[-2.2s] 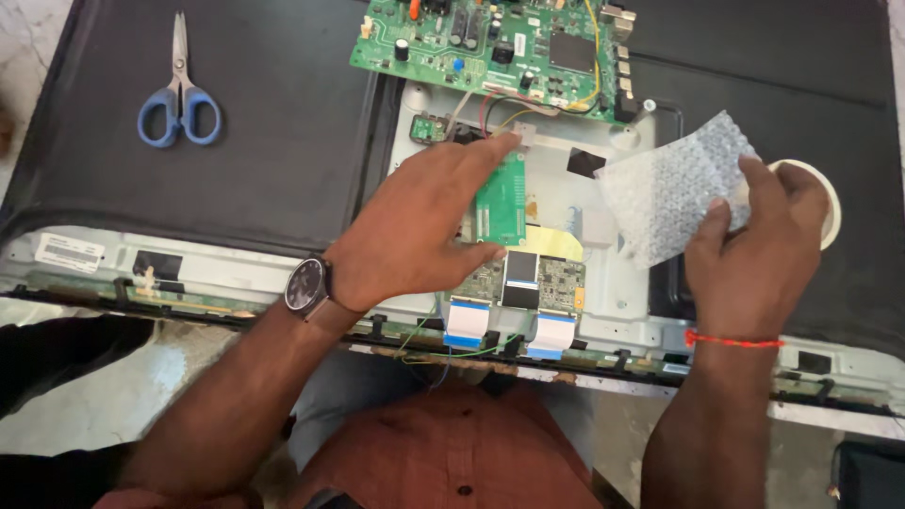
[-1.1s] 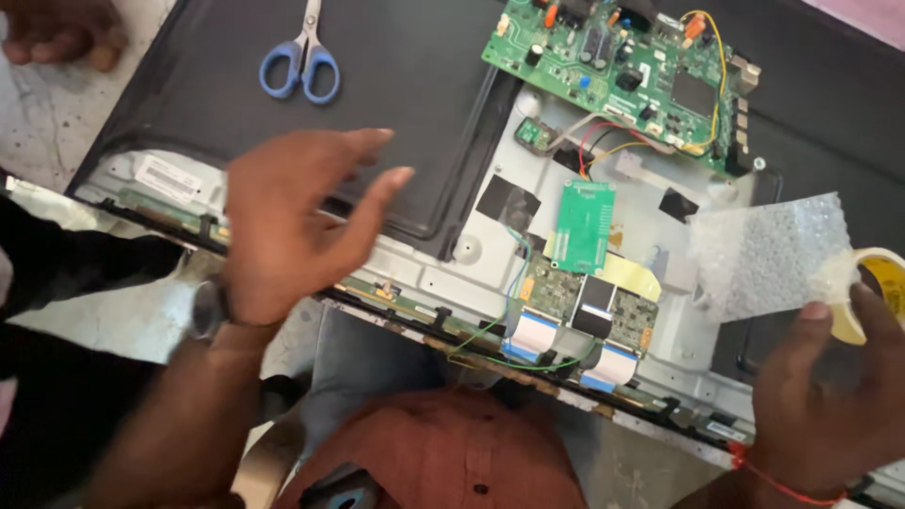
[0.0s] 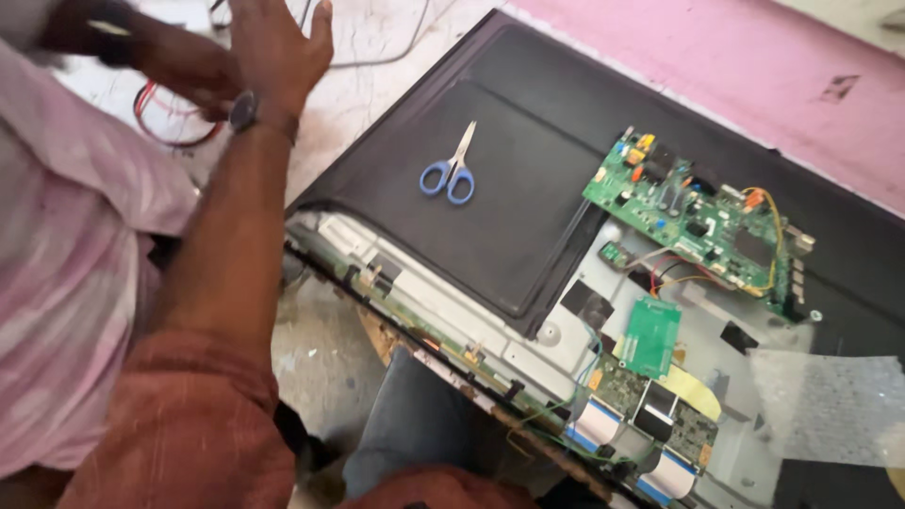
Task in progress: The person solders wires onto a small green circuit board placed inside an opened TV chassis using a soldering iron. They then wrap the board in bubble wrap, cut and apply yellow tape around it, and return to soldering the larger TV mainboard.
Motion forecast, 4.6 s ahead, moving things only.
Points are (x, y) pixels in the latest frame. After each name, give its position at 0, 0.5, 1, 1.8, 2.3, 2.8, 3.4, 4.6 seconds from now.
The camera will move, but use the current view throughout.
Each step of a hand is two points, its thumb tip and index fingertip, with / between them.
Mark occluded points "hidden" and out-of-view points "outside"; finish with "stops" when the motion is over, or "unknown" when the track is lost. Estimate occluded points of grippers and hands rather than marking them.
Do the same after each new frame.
blue-handled soldering iron: hidden hidden hidden outside outside outside outside (718, 396)
thin green wire: (534, 418) (534, 418) (541, 441) (552, 479) hidden hidden (558, 346) (579, 508)
thin blue wire: hidden hidden hidden hidden hidden hidden (496, 353) (566, 374)

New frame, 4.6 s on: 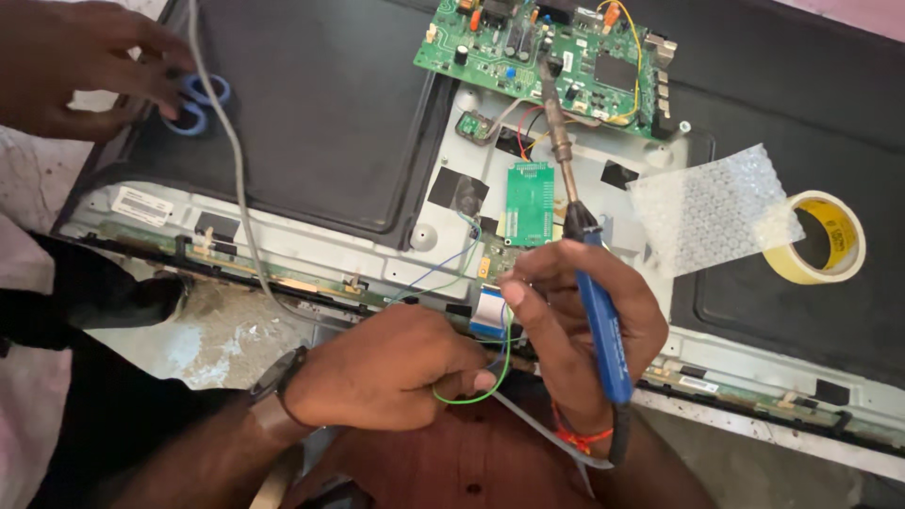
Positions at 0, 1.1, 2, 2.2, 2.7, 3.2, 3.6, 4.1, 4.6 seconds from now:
blue-handled soldering iron: (583, 238) (720, 296) (600, 258) (598, 269) (597, 290) (599, 283) (616, 285) (696, 305) (715, 371)
thin green wire: (484, 392) (503, 244) (518, 348) (495, 369) (492, 414) (520, 337) (529, 337) hidden hidden
thin blue wire: (431, 271) hidden (459, 251) (459, 251) (459, 251) (470, 386) (458, 257) (397, 343) (406, 341)
left hand: (482, 385)/(444, 384) (498, 253)/(504, 237) (470, 366)/(500, 335) (490, 406)/(498, 313) (503, 314)/(511, 316) (497, 344)/(501, 340) (513, 347)/(515, 338) (495, 254)/(489, 244) (514, 251)/(507, 249)
right hand: (519, 294)/(570, 248) (737, 398)/(720, 328) (537, 318)/(577, 280) (535, 327)/(578, 293) (526, 340)/(570, 315) (533, 346)/(572, 312) (547, 353)/(597, 310) (698, 388)/(704, 335) (712, 415)/(755, 398)

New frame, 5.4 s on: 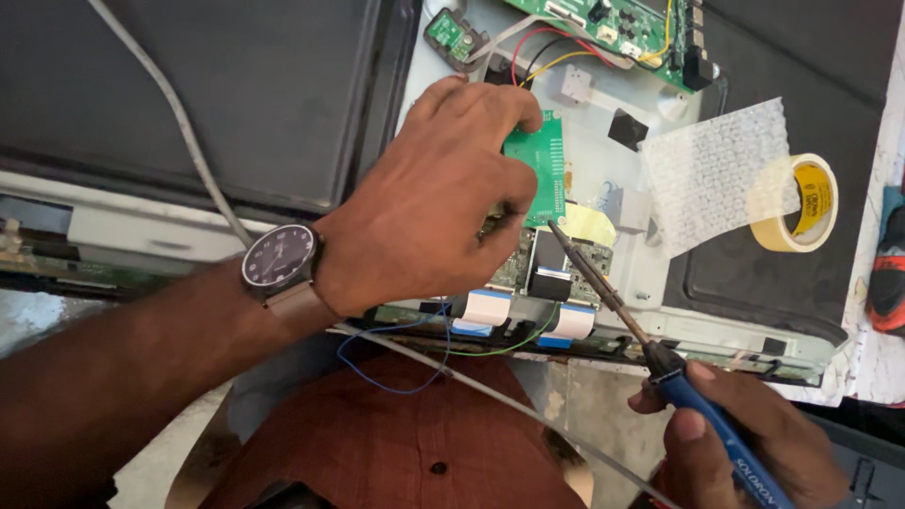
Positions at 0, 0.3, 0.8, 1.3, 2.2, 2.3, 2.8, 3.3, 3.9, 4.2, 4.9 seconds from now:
blue-handled soldering iron: (665, 368) (666, 362) (666, 353) (661, 347) (685, 361) (676, 359) (643, 353) (639, 358) (637, 359) (710, 372) (639, 338)
right hand: (687, 400)/(692, 368) (689, 399)/(691, 367) (706, 389)/(707, 357) (691, 388)/(700, 355) (718, 376)/(668, 376) (722, 401)/(695, 379) (674, 394)/(675, 360) (668, 402)/(670, 366) (667, 409)/(673, 379) (736, 403)/(712, 363) (668, 389)/(668, 345)

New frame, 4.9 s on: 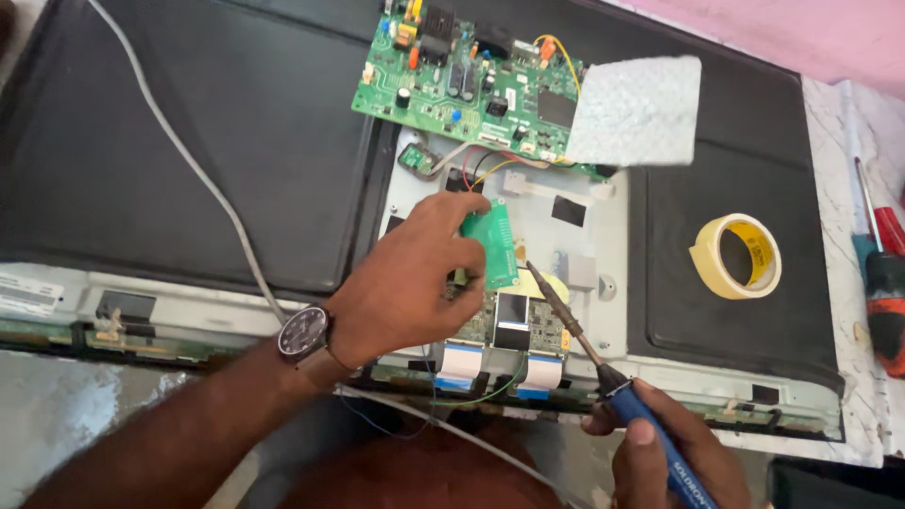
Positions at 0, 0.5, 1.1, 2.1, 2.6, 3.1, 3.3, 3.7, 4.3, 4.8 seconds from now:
blue-handled soldering iron: (615, 386) (602, 380) (594, 389) (623, 384) (628, 412) (637, 415) (636, 413) (621, 404) (622, 398) (623, 396)
thin green wire: hidden hidden hidden (380, 351) (419, 357) (391, 441) (383, 444) (388, 442) (395, 441) (398, 444)
thin blue wire: (389, 431) (391, 432) (393, 432) (409, 431) (409, 431) hidden hidden hidden hidden hidden
left hand: (476, 289)/(470, 272) (477, 284)/(468, 264) (473, 277)/(454, 264) (396, 376)/(365, 343) (320, 394)/(330, 361) (460, 288)/(465, 278) (456, 316)/(472, 302) (460, 321)/(474, 304) (469, 311)/(470, 298) (471, 316)/(476, 300)
right hand: (645, 430)/(645, 391) (626, 422)/(628, 386) (616, 430)/(614, 394) (652, 388)/(594, 416) (662, 422)/(597, 447) (672, 429)/(605, 450) (672, 420)/(607, 440) (639, 434)/(609, 433) (656, 431)/(656, 401) (648, 424)/(649, 387)

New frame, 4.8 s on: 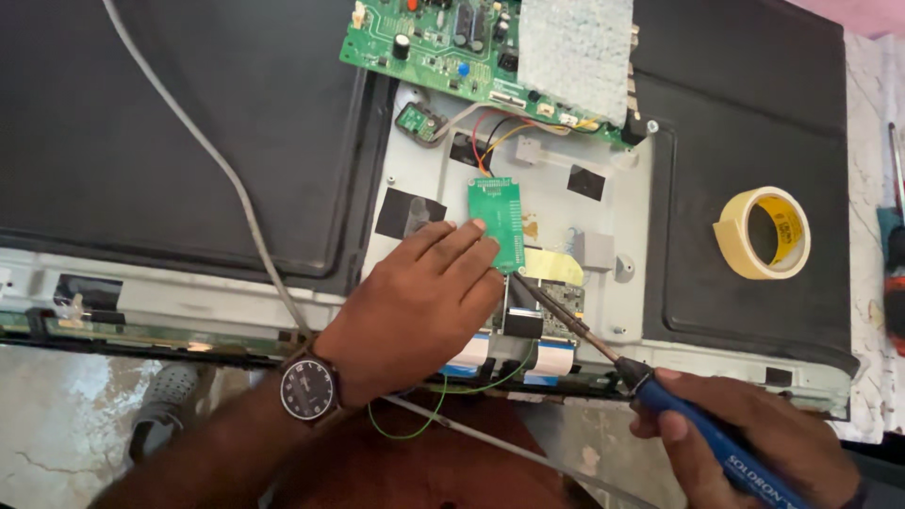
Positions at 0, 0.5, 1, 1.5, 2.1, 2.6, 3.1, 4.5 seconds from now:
blue-handled soldering iron: (639, 380) (637, 376) (656, 371) (641, 372) (636, 369) (659, 373) (661, 377) (656, 350)
left hand: (479, 297)/(484, 279) (485, 300)/(487, 280) (484, 298)/(487, 280) (483, 296)/(487, 279) (484, 299)/(485, 282) (481, 301)/(486, 280) (480, 301)/(482, 284) (476, 281)/(466, 278)
right hand: (665, 410)/(668, 372) (664, 405)/(664, 368) (695, 407)/(693, 361) (669, 407)/(673, 364) (663, 404)/(666, 360) (695, 397)/(692, 366) (699, 406)/(697, 377) (707, 391)/(708, 332)

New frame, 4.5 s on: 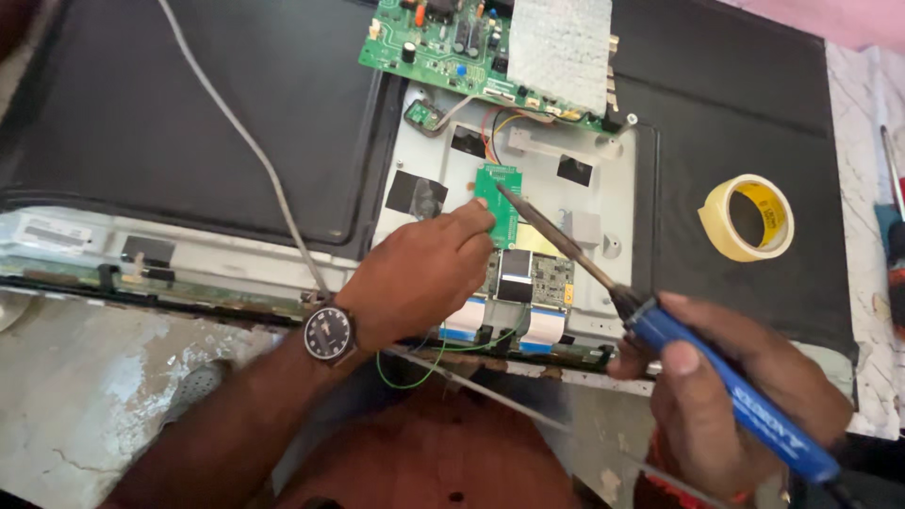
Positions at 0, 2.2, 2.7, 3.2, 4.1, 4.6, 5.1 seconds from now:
small green circuit board: (496, 205) (484, 200) (499, 196) (471, 161) (476, 132) (478, 163) (485, 168)
bubble wrap sheet: (560, 48) (560, 48) hidden hidden (502, 217) (472, 209) (481, 231)
thin green wire: (404, 386) (399, 382) (399, 382) (392, 366) (316, 290) (327, 311) (385, 374)
thin blue wire: hidden (364, 283) (366, 280) (367, 277) (352, 252) (346, 282) (340, 311)
left hand: (479, 263)/(469, 259) (340, 371)/(259, 307) (513, 219)/(467, 178) (463, 161)/(485, 151) (448, 108)/(476, 107) (459, 150)/(436, 93) (469, 173)/(463, 54)

